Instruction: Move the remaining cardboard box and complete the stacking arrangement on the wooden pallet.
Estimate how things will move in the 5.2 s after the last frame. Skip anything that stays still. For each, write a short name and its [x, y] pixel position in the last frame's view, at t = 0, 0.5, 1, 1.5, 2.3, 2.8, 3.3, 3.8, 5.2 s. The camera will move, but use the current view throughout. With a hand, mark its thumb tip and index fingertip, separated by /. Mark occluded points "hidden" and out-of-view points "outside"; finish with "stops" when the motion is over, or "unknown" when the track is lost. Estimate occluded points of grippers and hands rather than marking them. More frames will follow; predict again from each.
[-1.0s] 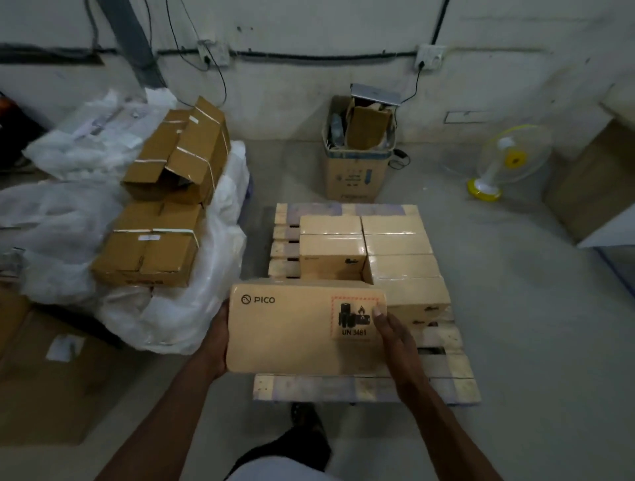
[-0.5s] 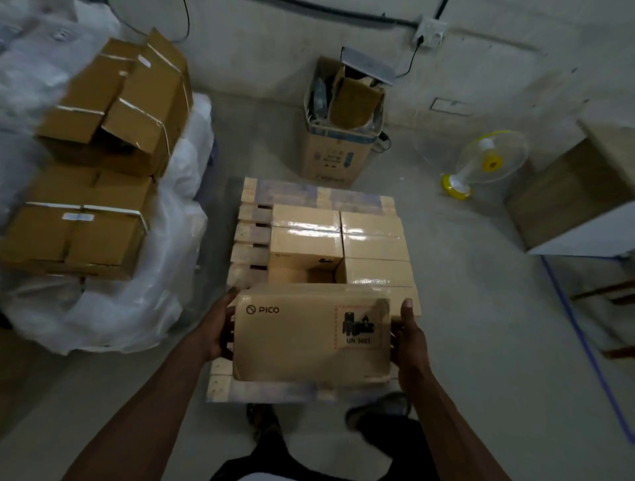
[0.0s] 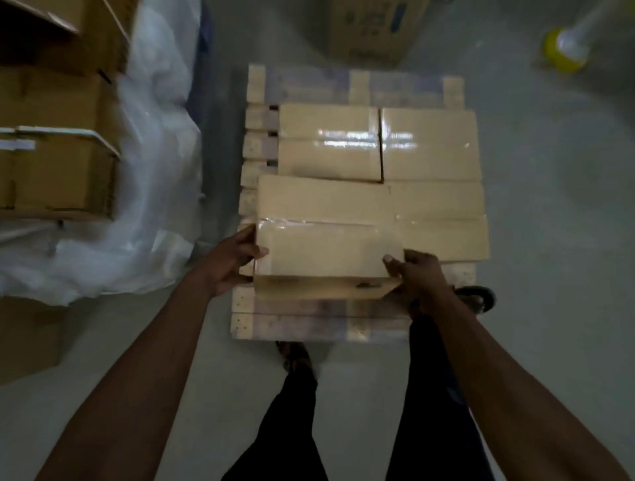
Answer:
PICO cardboard box: [328, 234] [332, 222] stops
left hand: [266, 259]/[271, 231] [290, 245]/[285, 224] [289, 244]/[281, 223] [300, 237]/[280, 216] [363, 195]/[354, 171] [362, 242]/[352, 229] [358, 307]/[353, 297] [617, 321]/[588, 310] [380, 179]/[353, 184]
right hand: [384, 259]/[392, 265] [371, 251]/[388, 254] [368, 247]/[386, 238] [369, 246]/[390, 211] [384, 192]/[397, 171] [409, 244]/[408, 248] [467, 344]/[463, 335] outside [391, 171]/[369, 155]

